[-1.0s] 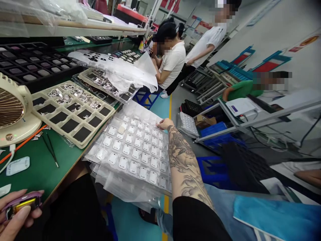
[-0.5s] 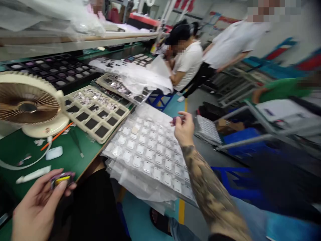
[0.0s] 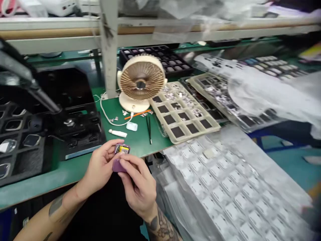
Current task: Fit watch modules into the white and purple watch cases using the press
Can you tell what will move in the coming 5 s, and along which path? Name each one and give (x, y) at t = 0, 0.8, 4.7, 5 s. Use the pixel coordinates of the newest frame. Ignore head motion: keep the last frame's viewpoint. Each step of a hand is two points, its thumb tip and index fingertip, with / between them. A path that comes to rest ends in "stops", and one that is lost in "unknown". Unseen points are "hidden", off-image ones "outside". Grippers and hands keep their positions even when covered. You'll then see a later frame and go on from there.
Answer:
purple watch body: (122, 149) (117, 153) (110, 156) (107, 156)
purple watch back cover: (119, 165) (117, 152) (109, 153) (106, 155)
left hand: (126, 154)/(125, 143) (115, 153)/(119, 148) (113, 156)/(115, 152) (108, 155)/(113, 156)
right hand: (122, 173)/(118, 161) (123, 152)/(119, 146) (183, 92)/(179, 92) (118, 137)/(114, 137)

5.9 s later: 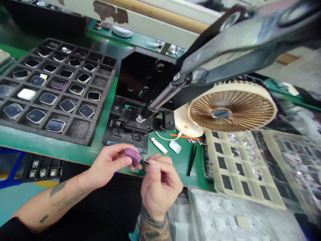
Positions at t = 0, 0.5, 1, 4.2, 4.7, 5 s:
purple watch body: (133, 157) (127, 151) (128, 155) hidden hidden hidden
purple watch body: (58, 84) (58, 84) (58, 84) (142, 167) (146, 152) (131, 147)
purple watch back cover: (132, 155) (126, 149) (127, 153) hidden hidden hidden
black tweezers: (192, 159) (192, 159) (192, 159) (191, 153) (199, 181) (204, 199)
small watch button part: (147, 162) (132, 159) (135, 159) hidden hidden hidden
left hand: (135, 158)/(139, 152) (129, 154)/(130, 147) (129, 155)/(129, 150) (119, 162)/(124, 155) (133, 156)/(132, 140) (131, 152)/(133, 139)
right hand: (149, 161)/(147, 162) (135, 162)/(133, 167) (139, 159)/(137, 165) (192, 159)/(190, 148) (189, 174)/(196, 168) (175, 170)/(182, 167)

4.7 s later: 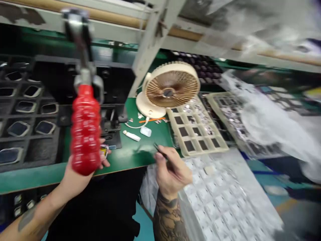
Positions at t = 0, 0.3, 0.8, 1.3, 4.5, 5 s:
purple watch body: (104, 151) (94, 149) (92, 151) (87, 151) (112, 164) (103, 156)
black tweezers: (164, 155) (167, 168) (125, 160) (134, 177) (154, 133) (154, 133)
left hand: (105, 156)/(103, 140) (103, 153)/(103, 140) (105, 158)/(104, 142) (99, 152)/(101, 138) (108, 158)/(106, 151) (107, 156)/(110, 147)
right hand: (155, 152)/(157, 146) (144, 153)/(148, 149) (114, 158)/(112, 154) (120, 170)/(121, 166) (197, 167)/(200, 169) (128, 177)/(132, 169)

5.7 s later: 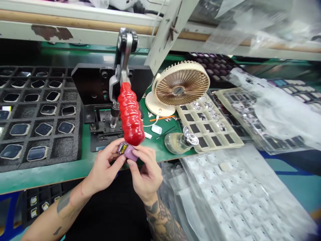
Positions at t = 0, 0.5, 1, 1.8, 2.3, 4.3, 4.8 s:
purple watch body: (123, 149) (125, 152) (125, 160) (130, 157) (117, 159) hidden (114, 158)
purple watch back cover: (131, 153) (126, 154) (125, 161) (130, 156) (118, 157) hidden (113, 156)
left hand: (126, 155)/(128, 140) (121, 153)/(125, 142) (118, 161)/(122, 153) (133, 163)/(130, 151) (120, 161)/(118, 156) unknown
right hand: (130, 159)/(131, 152) (132, 155)/(130, 146) (131, 165)/(126, 157) (133, 160)/(132, 151) (125, 167)/(125, 156) (176, 137)/(177, 142) (320, 166)/(295, 170)

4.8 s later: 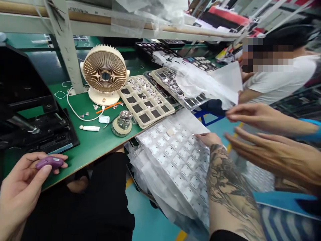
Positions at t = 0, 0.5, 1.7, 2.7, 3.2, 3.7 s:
purple watch body: (50, 164) (56, 160) (54, 163) hidden hidden hidden
purple watch back cover: (49, 162) (55, 158) (53, 162) hidden hidden hidden
purple watch back cover: hidden (208, 130) (93, 147) (96, 142) stops
left hand: (54, 161)/(48, 157) (57, 157)/(59, 152) (56, 160)/(61, 157) unknown
right hand: (207, 108)/(200, 116) (206, 127)/(204, 129) (80, 151)/(81, 136) (169, 93)/(167, 92) (165, 81)/(168, 81) (177, 69)/(172, 70)

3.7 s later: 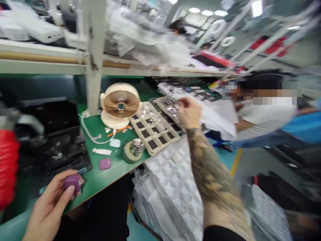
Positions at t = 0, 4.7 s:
right hand: (182, 103)/(177, 102) outside

